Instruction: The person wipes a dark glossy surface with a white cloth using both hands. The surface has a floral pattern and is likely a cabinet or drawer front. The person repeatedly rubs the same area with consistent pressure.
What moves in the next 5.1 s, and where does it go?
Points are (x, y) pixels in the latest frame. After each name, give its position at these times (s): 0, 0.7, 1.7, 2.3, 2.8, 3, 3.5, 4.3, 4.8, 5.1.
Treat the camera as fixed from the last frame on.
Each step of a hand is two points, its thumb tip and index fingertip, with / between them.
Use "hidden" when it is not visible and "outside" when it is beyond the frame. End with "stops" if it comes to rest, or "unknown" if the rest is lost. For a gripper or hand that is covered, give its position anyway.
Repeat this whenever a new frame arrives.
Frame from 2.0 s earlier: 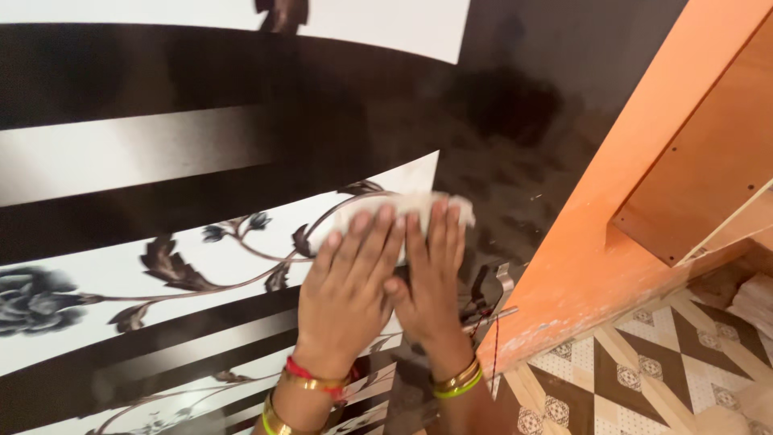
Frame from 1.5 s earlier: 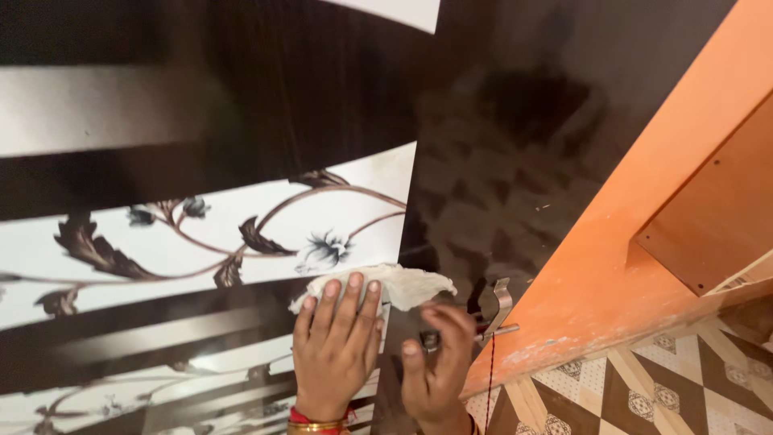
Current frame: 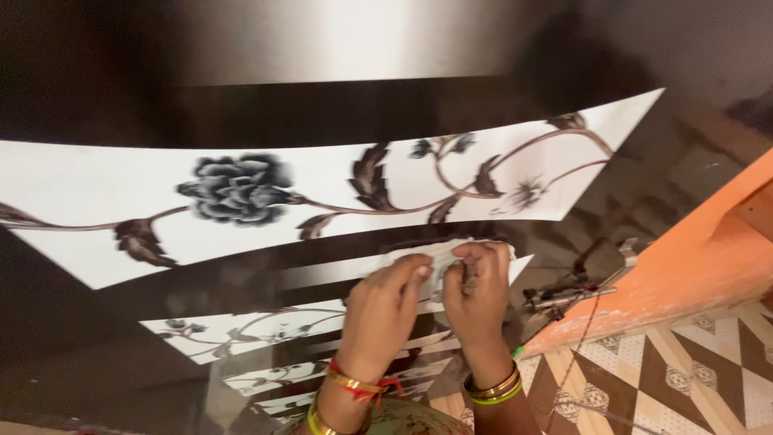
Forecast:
white cloth: (442, 260) (257, 318) (445, 299) (431, 210) (390, 303) (385, 239) (363, 302) (315, 177) (372, 307) (449, 178)
left hand: (421, 269)/(425, 260) (237, 324)/(244, 321) (435, 305)/(437, 298) (395, 231)/(397, 218) (366, 309)/(372, 303) (348, 254)/(352, 249) (333, 312)/(323, 307) (300, 217)/(284, 196) (369, 316)/(359, 307) (427, 211)/(430, 184)
right hand: (457, 264)/(458, 251) (287, 337)/(266, 314) (454, 300)/(455, 297) (455, 215)/(463, 207) (411, 309)/(414, 302) (420, 238)/(424, 232) (385, 305)/(388, 296) (348, 195)/(361, 179) (387, 316)/(394, 305) (471, 189)/(485, 176)

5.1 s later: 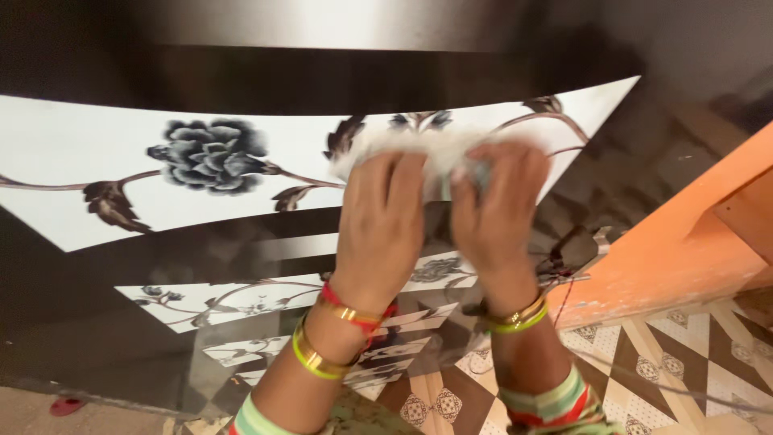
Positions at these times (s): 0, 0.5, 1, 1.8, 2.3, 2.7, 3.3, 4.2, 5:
white cloth: (437, 157) (486, 219) (435, 278) (560, 107) (391, 166) (233, 223) (287, 273) (525, 221) (297, 169)
left hand: (412, 190)/(417, 161) (451, 239)/(475, 216) (413, 290)/(425, 276) (511, 150)/(538, 107) (343, 199)/(353, 137) (208, 248)/(195, 210) (292, 299)/(283, 271) (505, 257)/(530, 221) (336, 220)/(295, 175)
right hand: (459, 171)/(475, 158) (502, 223)/(512, 220) (440, 282)/(452, 275) (574, 110)/(610, 88) (385, 207)/(416, 159) (251, 274)/(242, 229) (309, 302)/(300, 269) (502, 262)/(541, 226) (356, 226)/(329, 172)

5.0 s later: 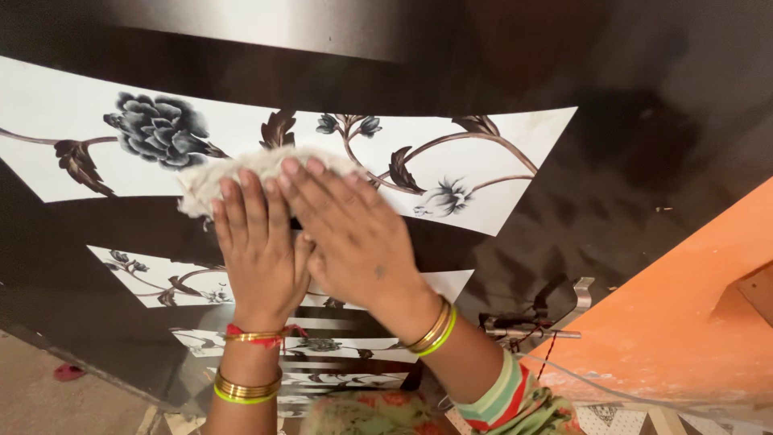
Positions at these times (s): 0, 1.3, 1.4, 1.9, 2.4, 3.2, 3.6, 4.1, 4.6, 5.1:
white cloth: (268, 173) (470, 251) (472, 237) (363, 155) (184, 199) (275, 193) (458, 126) (478, 257) (470, 236) (292, 164)
left hand: (309, 227)/(271, 179) (443, 291)/(471, 255) (439, 273)/(470, 239) (341, 215)/(358, 158) (204, 251)/(189, 205) (289, 244)/(277, 192) (440, 198)/(457, 132) (460, 297)/(485, 255) (449, 282)/(471, 240) (287, 214)/(293, 166)
right hand: (316, 231)/(289, 176) (454, 295)/(485, 259) (453, 279)/(487, 243) (332, 225)/(390, 159) (171, 261)/(180, 194) (272, 251)/(285, 191) (438, 208)/(490, 134) (458, 300)/(502, 262) (439, 289)/(488, 241) (267, 233)/(315, 163)

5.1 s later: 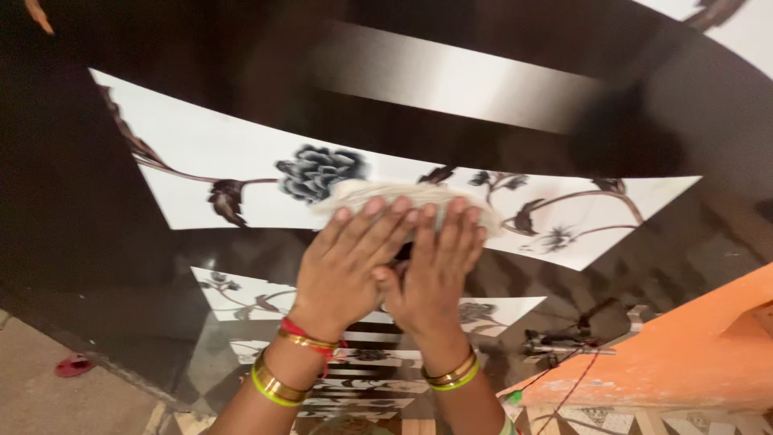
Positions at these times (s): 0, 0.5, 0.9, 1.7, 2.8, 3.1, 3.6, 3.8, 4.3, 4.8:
white cloth: (407, 205) (306, 302) (376, 279) (496, 322) (336, 243) (335, 314) (399, 309) (429, 241) (519, 257) (450, 333)
left hand: (391, 251)/(410, 208) (313, 334)/(306, 302) (378, 313)/(380, 279) (481, 352)/(502, 320) (335, 288)/(336, 245) (331, 353)/(334, 315) (382, 343)/(391, 307) (426, 289)/(432, 243) (498, 305)/(524, 256) (434, 375)/(458, 334)
right hand: (377, 270)/(433, 208) (291, 343)/(309, 297) (373, 320)/(395, 278) (485, 352)/(512, 322) (322, 288)/(352, 238) (325, 351)/(345, 311) (385, 348)/(405, 308) (426, 290)/(453, 238) (498, 302)/(544, 254) (435, 374)/(466, 337)

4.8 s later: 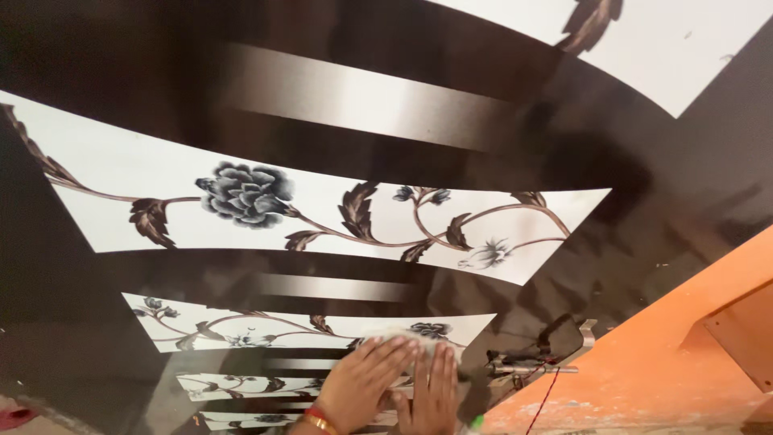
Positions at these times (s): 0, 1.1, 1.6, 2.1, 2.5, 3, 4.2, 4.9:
white cloth: (408, 346) (407, 341) (409, 318) (392, 224) (276, 201) (185, 213) (455, 169) (453, 305)
left hand: (393, 390)/(414, 346) (399, 379)/(411, 337) (397, 360)/(405, 317) (380, 275)/(393, 226) (278, 266)/(269, 210) (236, 263)/(184, 219) (445, 231)/(444, 179) (438, 337)/(458, 305)
right hand: (396, 390)/(425, 349) (396, 381)/(418, 340) (394, 360)/(421, 317) (374, 284)/(411, 225) (260, 273)/(289, 201) (168, 295)/(181, 210) (434, 232)/(468, 166) (433, 336)/(471, 301)

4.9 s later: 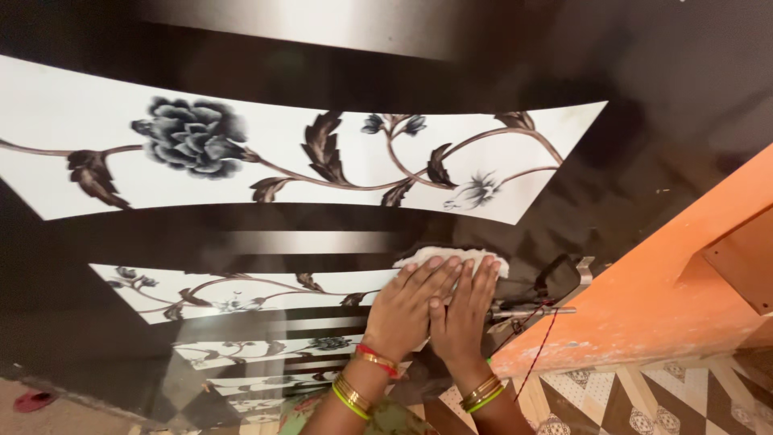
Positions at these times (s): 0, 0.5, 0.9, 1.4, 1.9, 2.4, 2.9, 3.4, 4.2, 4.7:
white cloth: (454, 262) (374, 161) (218, 204) (285, 197) (464, 250) (424, 243) (248, 283) (391, 278) (371, 262) (188, 245)
left hand: (439, 297)/(459, 262) (360, 207)/(379, 161) (256, 250)/(215, 212) (309, 244)/(289, 201) (453, 290)/(474, 252) (404, 279)/(421, 240) (274, 313)/(241, 285) (389, 306)/(393, 277) (376, 283)/(365, 259) (266, 275)/(191, 254)
right hand: (434, 295)/(473, 257) (346, 217)/(398, 155) (215, 264)/(209, 202) (287, 253)/(300, 192) (449, 294)/(488, 249) (400, 284)/(449, 236) (229, 343)/(238, 281) (369, 323)/(393, 272) (335, 308)/(377, 254) (191, 303)/(174, 247)

